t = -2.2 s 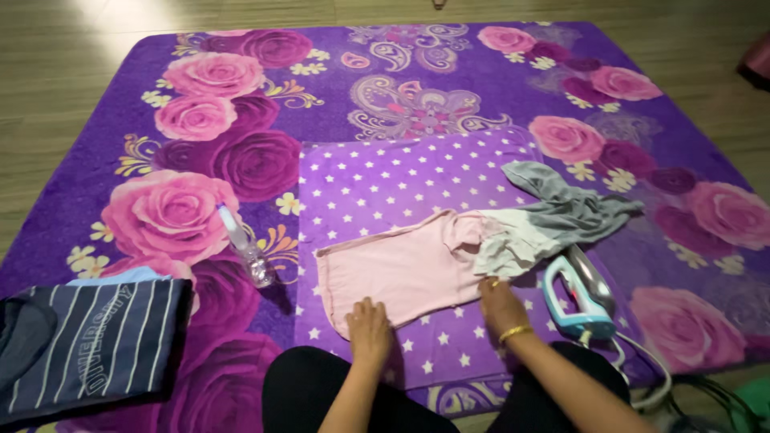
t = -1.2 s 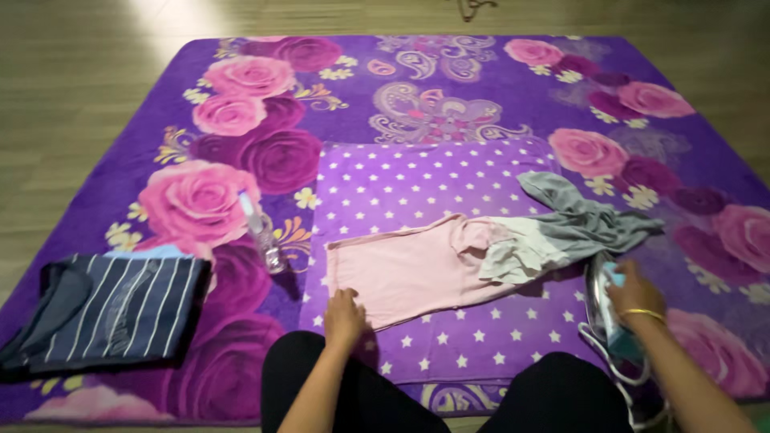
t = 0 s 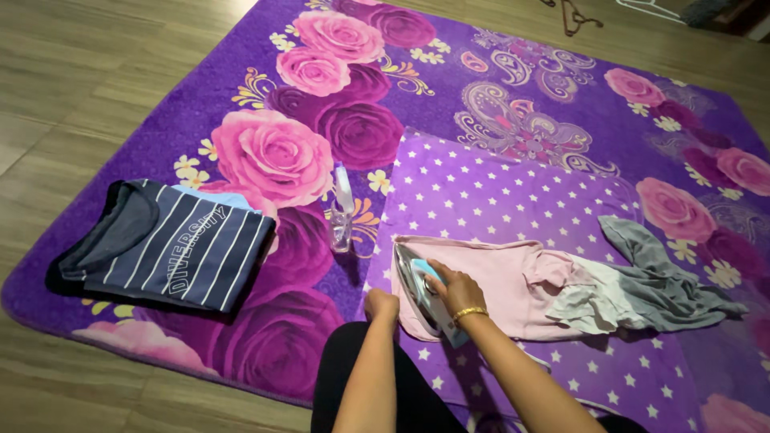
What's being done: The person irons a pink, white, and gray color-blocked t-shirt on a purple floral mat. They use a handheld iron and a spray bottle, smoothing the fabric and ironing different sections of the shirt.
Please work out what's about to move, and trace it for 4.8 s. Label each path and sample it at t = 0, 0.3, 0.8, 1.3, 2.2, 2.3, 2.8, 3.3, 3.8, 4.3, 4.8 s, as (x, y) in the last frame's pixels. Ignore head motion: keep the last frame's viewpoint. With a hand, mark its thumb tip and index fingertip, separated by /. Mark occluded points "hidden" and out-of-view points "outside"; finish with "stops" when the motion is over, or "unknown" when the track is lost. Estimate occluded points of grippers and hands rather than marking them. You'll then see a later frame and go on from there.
blue and white clothes iron: (427, 295) (421, 284) (423, 286) (423, 315) (459, 348) (471, 344) (485, 342) (462, 332) (459, 322) (445, 293) (441, 318)
left hand: (388, 298)/(384, 297) (388, 299)/(383, 299) (390, 301)/(383, 297) (391, 297)/(381, 297) (389, 287)/(385, 290) (396, 299)/(391, 296) (392, 296)/(386, 295) (390, 292)/(386, 292) (397, 294)/(390, 295) (396, 291)/(385, 295) (388, 281)/(385, 286)
right hand: (426, 278)/(429, 262) (420, 268)/(424, 254) (423, 273)/(427, 259) (425, 306)/(427, 287) (463, 353)/(451, 329) (481, 350)/(469, 327) (491, 350)/(480, 329) (465, 331)/(458, 311) (460, 319)/(458, 301) (445, 283)/(447, 267) (442, 315)/(441, 296)

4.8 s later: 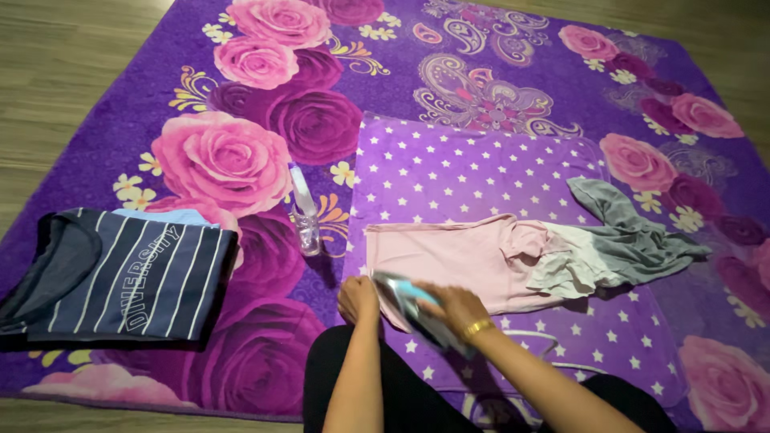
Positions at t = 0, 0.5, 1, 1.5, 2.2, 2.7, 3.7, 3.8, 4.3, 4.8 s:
blue and white clothes iron: (417, 309) (413, 291) (429, 306) (408, 250) (437, 252) (457, 286) (475, 257) (474, 248) (482, 260) (487, 258)
left hand: (361, 277)/(359, 282) (362, 272)/(358, 275) (371, 230)/(367, 234) (360, 237)/(358, 240) (387, 273)/(371, 268) (387, 270)/(372, 267) (406, 267)/(397, 252) (406, 265)/(397, 251) (432, 227)/(430, 221) (439, 220)/(432, 215)
right hand: (418, 305)/(415, 285) (416, 282)/(415, 263) (434, 307)/(433, 286) (408, 245)/(409, 226) (441, 245)/(444, 228) (461, 281)/(465, 262) (480, 243)/(487, 225) (479, 237)/(485, 222) (488, 245)/(493, 229) (491, 244)/(492, 232)

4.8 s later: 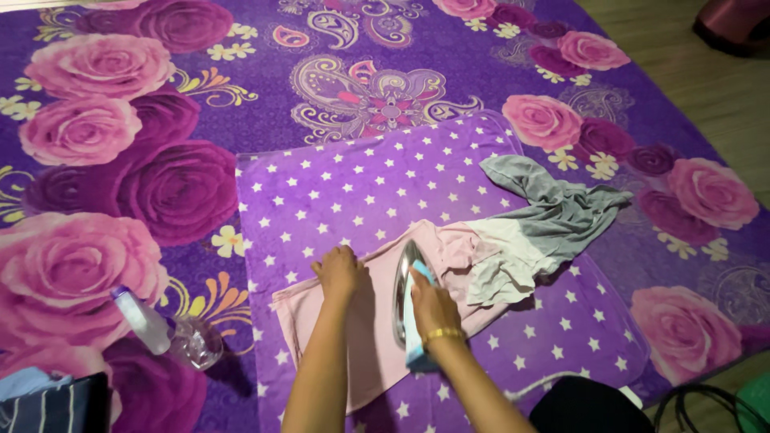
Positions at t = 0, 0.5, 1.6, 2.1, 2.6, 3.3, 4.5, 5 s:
blue and white clothes iron: (415, 303) (424, 317) (411, 261) (414, 337) (411, 305) (312, 361) (559, 290) (649, 303)
left hand: (359, 262)/(350, 258) (387, 245)/(384, 242) (341, 283)/(337, 278) (298, 353)/(280, 350) (298, 360)/(295, 358) (248, 371)/(258, 375) (430, 327)/(425, 320) (494, 290)/(464, 270)
right hand: (414, 287)/(414, 269) (421, 305)/(420, 284) (411, 242)/(411, 226) (416, 323)/(420, 294) (410, 289)/(421, 266) (298, 352)/(302, 319) (555, 302)/(545, 272) (615, 307)/(614, 286)

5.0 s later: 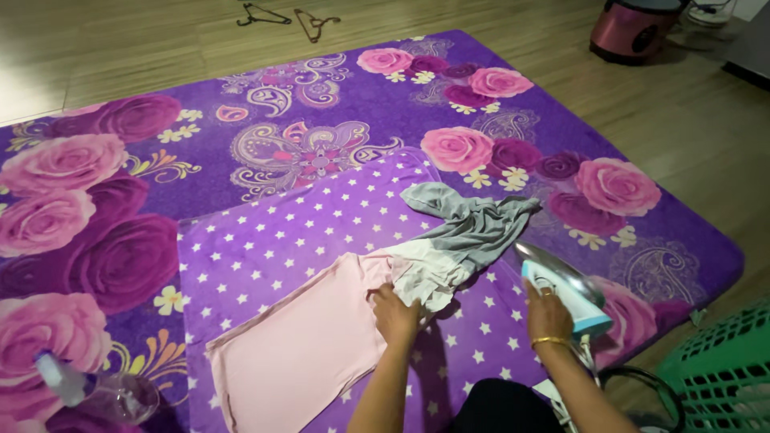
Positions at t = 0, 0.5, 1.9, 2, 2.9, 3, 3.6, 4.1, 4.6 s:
blue and white clothes iron: (562, 291) (541, 300) stops
pink, white and gray t-shirt: (385, 289) (390, 286) (333, 348) (335, 348) (316, 362) (314, 359) (329, 365) (328, 387) (340, 385)
left hand: (418, 302)/(389, 288) (380, 294)/(385, 295) (360, 402)/(354, 395) (361, 402)/(356, 395) (334, 377)/(327, 361) (337, 367)/(330, 344) (342, 405)/(320, 350) (351, 354)/(365, 349) (335, 420)/(324, 354)
right hand: (530, 300)/(527, 281) (441, 294)/(447, 284) (400, 356)/(400, 351) (408, 357)/(408, 353) (361, 356)/(352, 350) (360, 350)/(351, 345) (336, 311)/(324, 307) (332, 333)/(319, 329) (321, 313)/(307, 309)

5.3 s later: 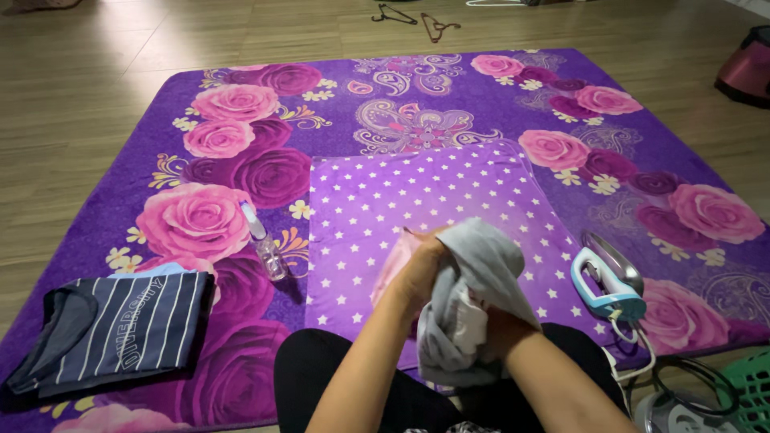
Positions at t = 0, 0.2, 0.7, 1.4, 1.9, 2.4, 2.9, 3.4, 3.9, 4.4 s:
pink, white and gray t-shirt: (455, 298) (458, 305) (438, 314) (427, 274) (425, 267) (430, 269) (422, 286) (430, 292) (425, 282) (424, 286)
left hand: (454, 239)/(472, 227) (429, 228)/(450, 225) (433, 282)/(411, 245) (344, 255)/(341, 251) (450, 316)/(449, 304) (438, 286)/(411, 267) (431, 305)/(408, 300) (360, 287)/(362, 288) (435, 312)/(431, 301) (446, 347)/(437, 336)
right hand: (437, 262)/(434, 262) (432, 303)/(430, 301) (440, 262)/(442, 260) (492, 185)/(485, 185) (481, 141)/(468, 149) (448, 165)/(444, 144) (446, 285)/(455, 271) (492, 273)/(492, 270) (447, 306)/(445, 305) (444, 336)/(452, 313)

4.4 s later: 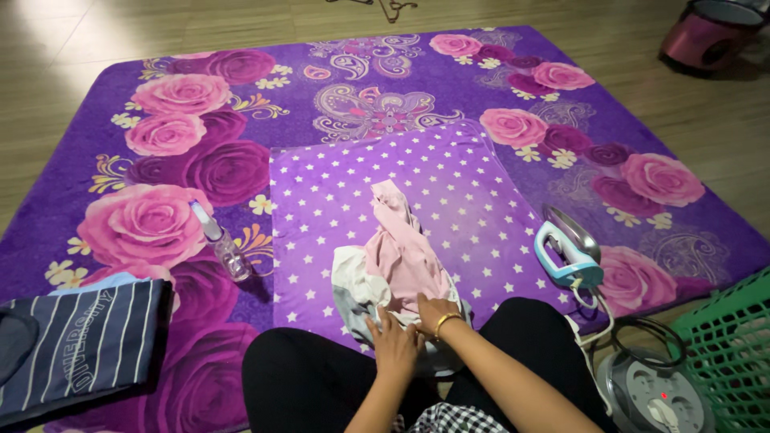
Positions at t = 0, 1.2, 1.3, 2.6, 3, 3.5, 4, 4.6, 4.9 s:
pink, white and gray t-shirt: (397, 277) (395, 276) (399, 280) (432, 252) (404, 268) (393, 282) (392, 286) (383, 287) (379, 287)
left hand: (422, 336)/(413, 326) (414, 259)/(407, 269) (426, 269)/(421, 273) (366, 211)/(368, 216) (372, 182)/(381, 181) (388, 294)/(360, 257) (377, 258)/(377, 253) (381, 256)/(352, 251) (392, 268)/(372, 255)
right hand: (420, 325)/(427, 302) (422, 288)/(416, 283) (410, 298)/(405, 290) (502, 163)/(492, 161) (426, 228)/(418, 203) (440, 230)/(426, 236) (424, 276)/(437, 258) (416, 276)/(398, 255) (401, 295)/(400, 292)

